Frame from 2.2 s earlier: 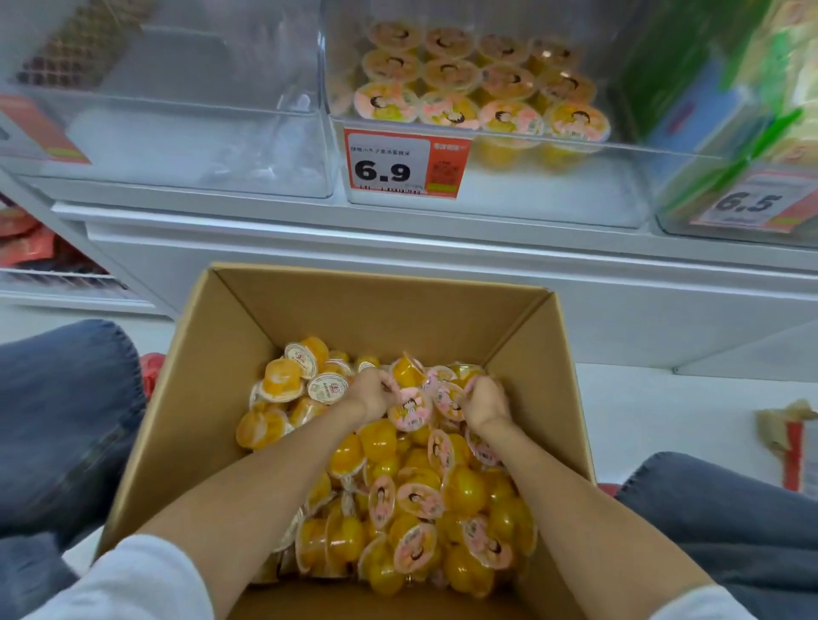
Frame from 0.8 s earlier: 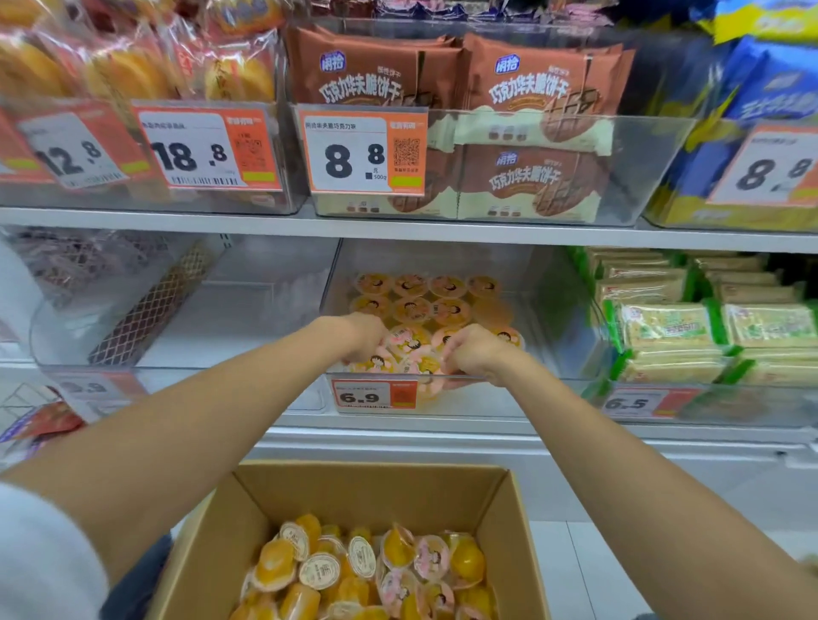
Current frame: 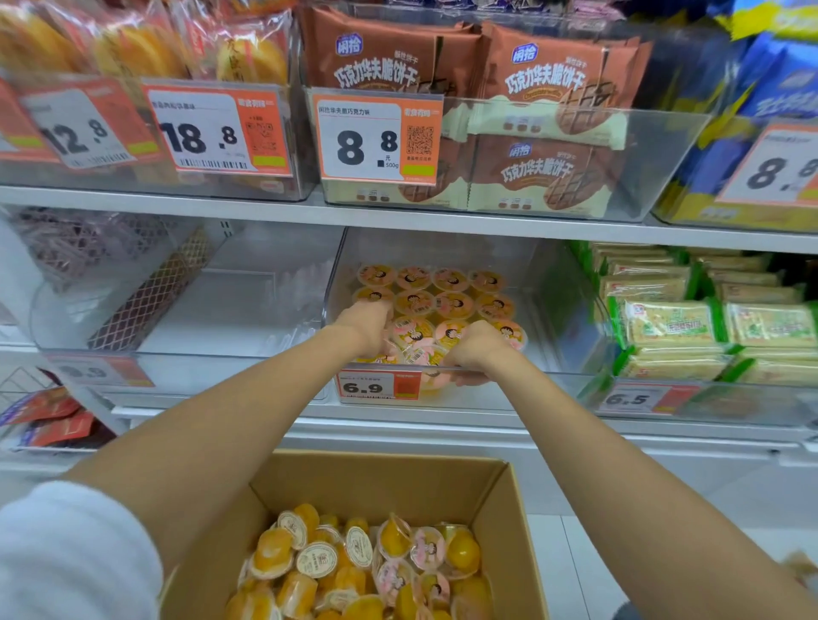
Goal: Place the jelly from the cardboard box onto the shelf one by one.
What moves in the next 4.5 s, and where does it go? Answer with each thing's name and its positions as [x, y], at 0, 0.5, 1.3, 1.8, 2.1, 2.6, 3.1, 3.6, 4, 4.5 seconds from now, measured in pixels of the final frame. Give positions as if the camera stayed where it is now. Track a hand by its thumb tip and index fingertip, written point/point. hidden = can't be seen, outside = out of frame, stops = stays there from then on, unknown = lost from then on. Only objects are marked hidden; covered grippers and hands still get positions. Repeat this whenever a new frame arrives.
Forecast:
yellow jelly cup with pink lid: hidden hidden hidden hidden hidden [433, 595] [408, 508] [467, 335] [477, 360] [471, 367]
yellow jelly cup with pink lid: hidden hidden hidden hidden hidden hidden [446, 529] [523, 351] [519, 358] [524, 378]
left hand: [395, 352]/[387, 331] [395, 360]/[387, 349] [393, 351]/[393, 352] [392, 488]/[395, 497] [370, 590]/[373, 588] outside/[421, 602] [409, 529]/[406, 510] [466, 344]/[459, 322] [471, 361]/[467, 366] [464, 356]/[447, 353]
right hand: [445, 372]/[451, 367] [438, 368]/[444, 372] [442, 357]/[450, 362] [458, 504]/[446, 497] [460, 601]/[459, 619] outside/[451, 607] [432, 558]/[444, 503] [496, 369]/[518, 314] [498, 358]/[523, 359] [503, 366]/[521, 360]

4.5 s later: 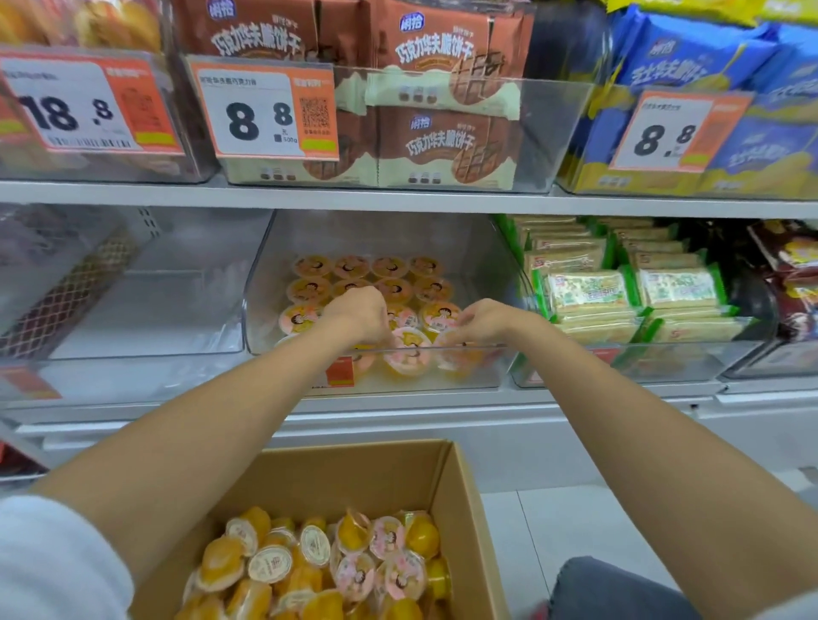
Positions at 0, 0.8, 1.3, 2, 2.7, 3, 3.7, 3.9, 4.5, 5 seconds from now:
yellow jelly cup with pink lid: hidden hidden hidden [335, 547] [353, 526] [347, 533] [372, 328] [384, 263] [393, 266] [399, 301]
yellow jelly cup with pink lid: hidden hidden hidden hidden [401, 576] [404, 547] [436, 326] [451, 279] [443, 262] [454, 265]
left hand: [400, 339]/[384, 338] [381, 348]/[378, 340] [374, 345]/[367, 336] [313, 525]/[315, 543] [363, 520]/[355, 535] [343, 547]/[345, 521] [373, 325]/[365, 311] [386, 259]/[367, 248] [388, 257]/[377, 265] [408, 319]/[403, 286]
right hand: [437, 346]/[457, 340] [434, 353]/[445, 322] [449, 351]/[453, 312] [405, 526]/[400, 512] [401, 580]/[410, 554] [406, 548]/[400, 556] [454, 318]/[459, 321] [463, 270]/[468, 272] [445, 245]/[443, 254] [461, 261]/[463, 264]

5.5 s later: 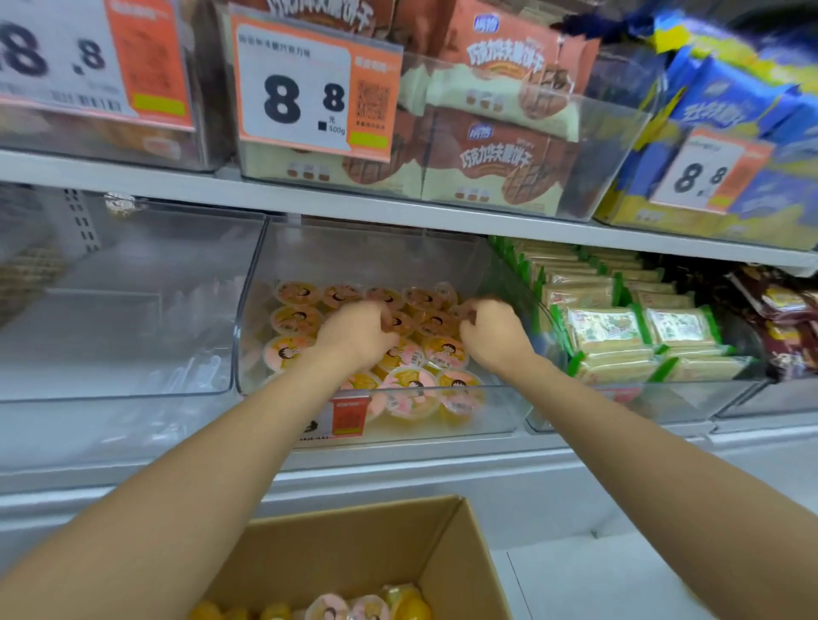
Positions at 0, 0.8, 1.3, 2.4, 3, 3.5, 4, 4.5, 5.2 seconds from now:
yellow jelly cup with pink lid: hidden outside outside [413, 332] [409, 324] hidden hidden hidden hidden
yellow jelly cup with pink lid: hidden outside outside [474, 334] [454, 327] [477, 351] stops
yellow jelly cup with pink lid: hidden hidden hidden hidden hidden hidden outside outside [328, 616]
yellow jelly cup with pink lid: hidden hidden hidden outside outside outside outside [405, 612] [382, 582]
left hand: [397, 336]/[392, 326] outside outside [403, 313]/[394, 323] [412, 313]/[389, 303] [400, 328]/[393, 297] [325, 606]/[330, 605] outside [336, 610]/[323, 582]
right hand: [469, 321]/[462, 321] outside outside [489, 334]/[490, 331] [463, 322]/[466, 325] [498, 346]/[500, 365] [423, 582]/[409, 590] outside/[396, 595] [389, 589]/[386, 550]

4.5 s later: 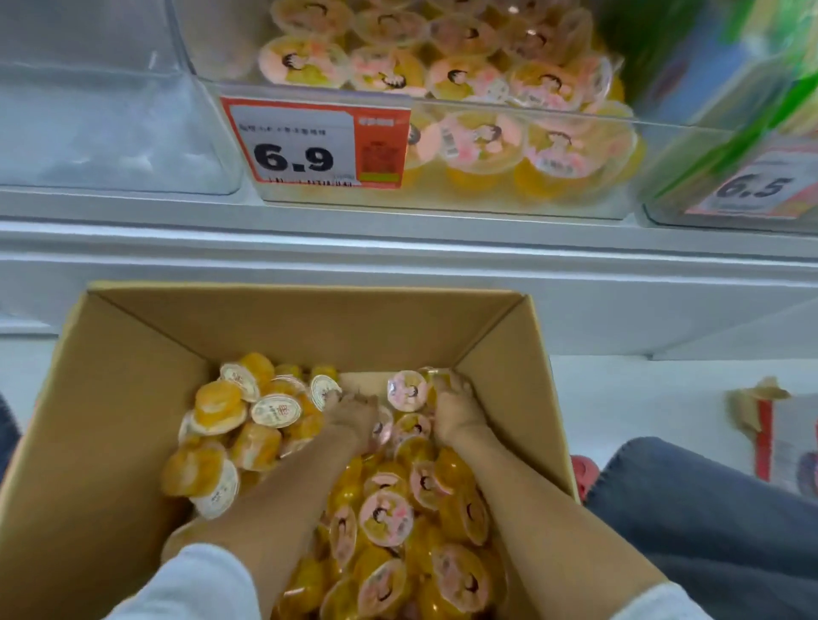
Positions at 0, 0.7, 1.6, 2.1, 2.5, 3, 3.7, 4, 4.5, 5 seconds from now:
yellow jelly cup with pink lid: [377, 426] [365, 379] outside outside outside outside stops
yellow jelly cup with pink lid: [442, 387] [420, 359] outside outside outside stops
yellow jelly cup with pink lid: [406, 390] [406, 390] [406, 390] [406, 390] [406, 390] [406, 390] [406, 390] [403, 394] [378, 360] [380, 247]
yellow jelly cup with pink lid: hidden hidden hidden hidden hidden [479, 516] [440, 424] [428, 397] [414, 364] [459, 241]
left hand: [375, 435]/[367, 411] [373, 376]/[362, 352] outside outside outside [410, 193]/[401, 208] [402, 385]/[389, 379] [392, 393]/[387, 396] [372, 351]/[374, 350] [382, 210]/[427, 221]
right hand: [421, 415]/[435, 374] [427, 368]/[428, 336] outside [410, 1]/outside outside [493, 208]/[483, 199] [422, 426]/[426, 406] [436, 419]/[432, 424] [437, 359]/[421, 341] [419, 245]/[435, 192]

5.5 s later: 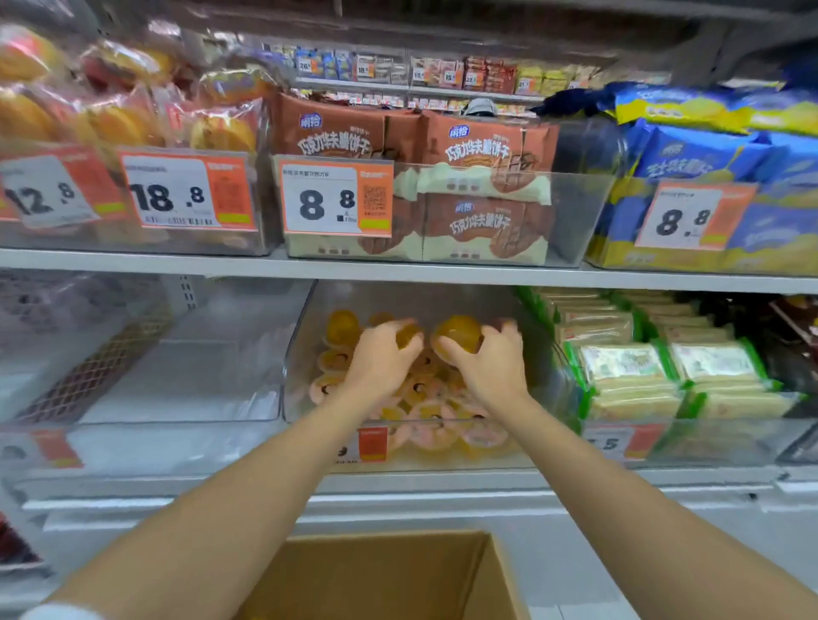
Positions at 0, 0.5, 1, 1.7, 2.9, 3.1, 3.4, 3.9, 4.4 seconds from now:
yellow jelly cup with pink lid: outside outside outside outside outside outside [385, 584] [365, 393] [347, 343]
yellow jelly cup with pink lid: outside outside outside outside outside outside [432, 579] [417, 400] [394, 352]
left hand: [420, 330]/[415, 318] [423, 342]/[415, 307] [405, 353]/[401, 336] outside outside outside [400, 583]/[386, 559] [394, 402]/[363, 368] [352, 354]/[351, 341]
right hand: [441, 341]/[458, 344] [466, 332]/[467, 314] [453, 353]/[446, 344] outside outside outside [428, 591]/[438, 550] [412, 400]/[417, 372] [393, 357]/[408, 342]

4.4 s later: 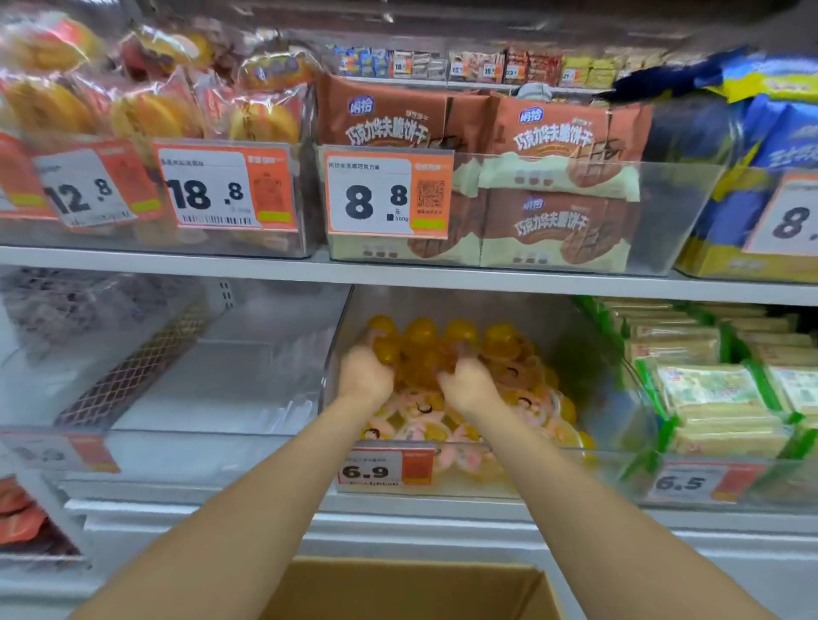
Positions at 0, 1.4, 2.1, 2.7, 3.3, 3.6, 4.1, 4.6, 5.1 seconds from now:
yellow jelly cup with pink lid: outside outside outside [415, 547] [470, 358] [466, 359] [466, 366] [466, 366] hidden
yellow jelly cup with pink lid: outside outside outside [483, 531] [509, 361] stops
left hand: [390, 364]/[390, 350] outside outside [417, 507]/[423, 501] [494, 381]/[476, 364] [477, 372]/[464, 343] [473, 449]/[467, 455] outside outside
right hand: [435, 369]/[450, 352] outside outside [457, 543]/[478, 499] [504, 376]/[512, 367] [524, 382]/[523, 357] [501, 442]/[499, 440] outside outside

